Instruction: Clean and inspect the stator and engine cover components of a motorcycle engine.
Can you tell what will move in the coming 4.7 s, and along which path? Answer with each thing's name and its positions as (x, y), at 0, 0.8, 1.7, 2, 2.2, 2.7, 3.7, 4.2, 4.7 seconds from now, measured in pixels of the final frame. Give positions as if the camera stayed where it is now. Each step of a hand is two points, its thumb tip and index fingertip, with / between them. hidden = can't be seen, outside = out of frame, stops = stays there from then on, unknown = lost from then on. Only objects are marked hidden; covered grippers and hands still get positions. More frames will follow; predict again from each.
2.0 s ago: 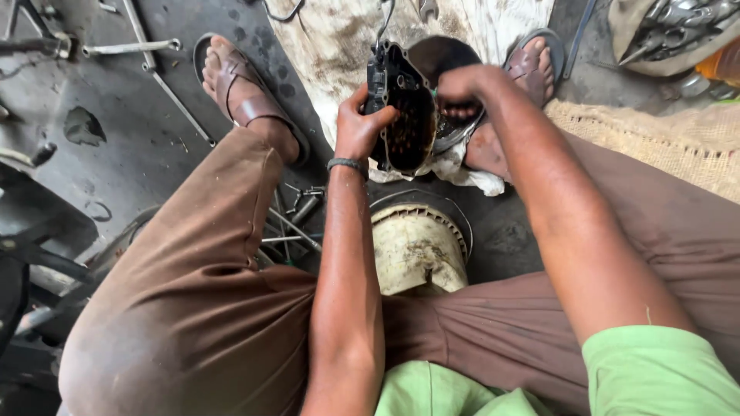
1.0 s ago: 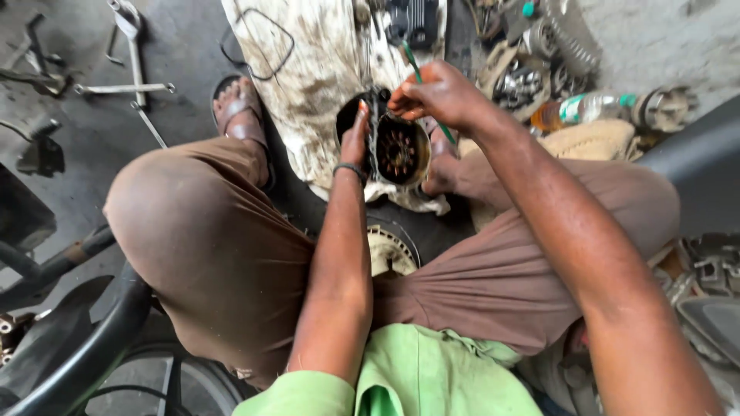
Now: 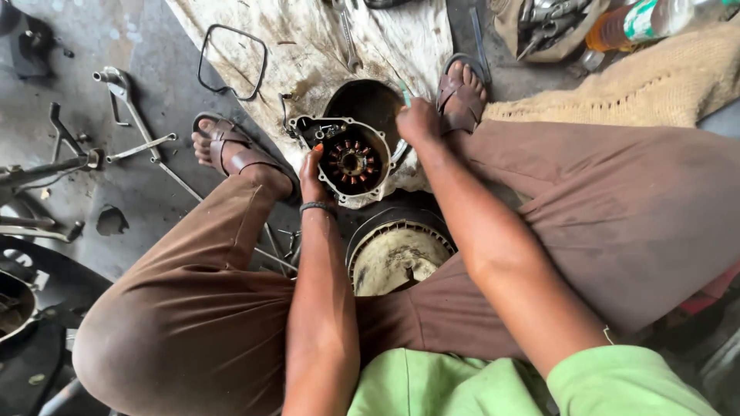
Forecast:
green toothbrush: (407, 102) (395, 88) (395, 88) (395, 88) (395, 88) (395, 88) (395, 88) (395, 88) hidden
round metal bowl: (370, 121) (354, 121) (360, 121) (358, 116) (358, 116) (366, 117) (360, 133) (368, 127) (361, 117)
left hand: (315, 148)/(322, 143) (315, 150)/(322, 149) (323, 154)/(325, 151) (324, 157)/(320, 156) (321, 159)/(320, 156) (313, 154)/(319, 153) (322, 153)/(324, 151) (326, 155)/(320, 163) (340, 154)/(338, 149)
right hand: (403, 105)/(409, 106) (382, 119)/(372, 112) (373, 109)/(367, 103) (372, 109)/(368, 104) (378, 110)/(385, 113) (375, 128)/(370, 135) (398, 122)/(390, 120) (402, 113)/(395, 115) (395, 108)/(393, 105)

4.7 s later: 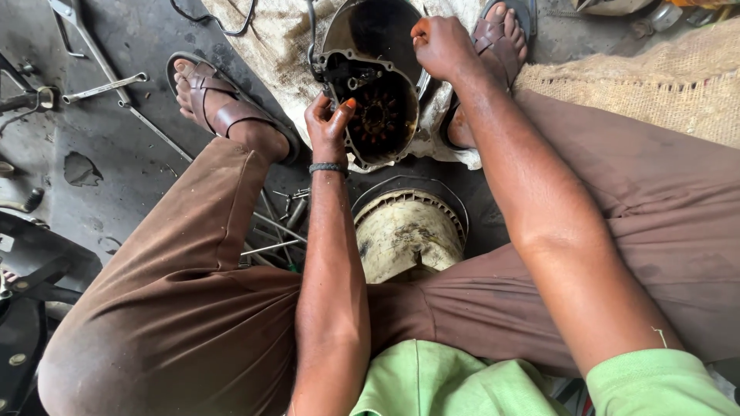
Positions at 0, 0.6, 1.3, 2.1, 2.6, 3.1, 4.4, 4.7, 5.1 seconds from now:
engine cover with stator coils: (372, 109) (374, 108) (373, 111) (368, 122) (365, 120) (340, 107) (334, 78) (352, 70) (418, 52)
left hand: (352, 100)/(348, 91) (355, 102)/(352, 95) (348, 106)/(347, 97) (312, 109)/(336, 100) (314, 101)/(342, 98) (285, 114)/(312, 89) (308, 89)/(296, 75) (333, 82)/(316, 66) (381, 69)/(379, 46)
right hand: (418, 38)/(415, 34) (393, 25)/(400, 34) unknown

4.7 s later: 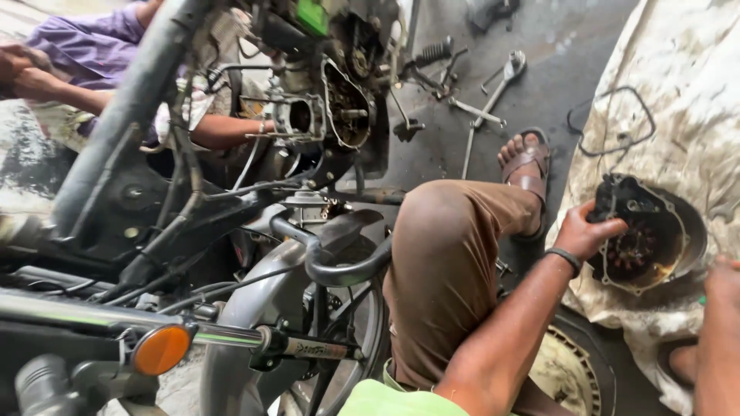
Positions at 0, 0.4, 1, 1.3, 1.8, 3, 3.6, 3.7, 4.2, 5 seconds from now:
engine cover with stator coils: (638, 233) (703, 260) (606, 189) (615, 203) (595, 191) (583, 183) (618, 204) (618, 218) (588, 217) (596, 209)
green toothbrush: hidden hidden (614, 277) outside (593, 280) (567, 325) (647, 296) (621, 277) (628, 290) (645, 286)
left hand: (621, 227)/(614, 214) (664, 246)/(676, 236) (599, 167)/(584, 158) (613, 176)/(616, 178) (594, 162)/(597, 171) (594, 167)/(580, 167) (598, 203)/(597, 181) (585, 211)/(577, 195) (541, 196)/(545, 171) (536, 190)/(537, 166)

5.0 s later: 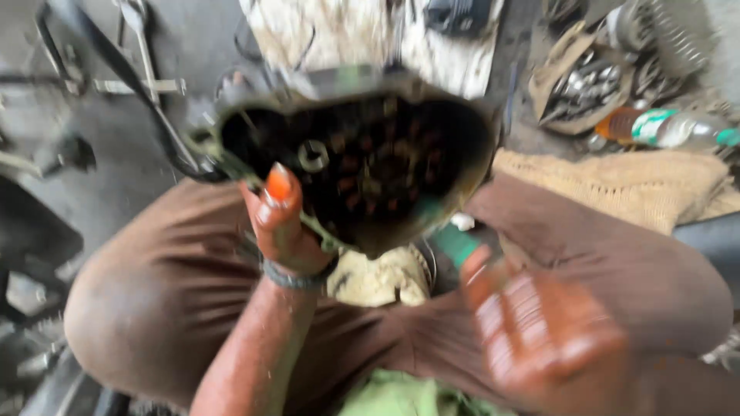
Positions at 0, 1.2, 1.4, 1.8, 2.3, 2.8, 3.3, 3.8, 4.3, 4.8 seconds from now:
engine cover with stator coils: (361, 156) (372, 167) (370, 165) (402, 171) (427, 175) (389, 139) (415, 125) (386, 126) (370, 135) (348, 201)
green toothbrush: (453, 240) (396, 243) (363, 225) (365, 234) (379, 239) (367, 196) (364, 182) (382, 185) (398, 203) (402, 309)
left hand: (291, 179)/(271, 138) (228, 177)/(266, 119) (236, 174)/(284, 131) (273, 149)/(323, 88) (362, 129)/(408, 103) (422, 191)/(413, 172) (403, 153)/(406, 135) (339, 151)/(367, 120) (298, 178)/(344, 135) (323, 255)/(310, 228)
right hand: (508, 273)/(497, 251) (446, 335)/(420, 260) (434, 322)/(407, 265) (429, 317)/(399, 254) (397, 295)/(398, 241) (398, 264)/(390, 216) (403, 273)/(385, 211) (422, 234)/(397, 200) (439, 235)/(417, 216) (456, 336)/(428, 316)

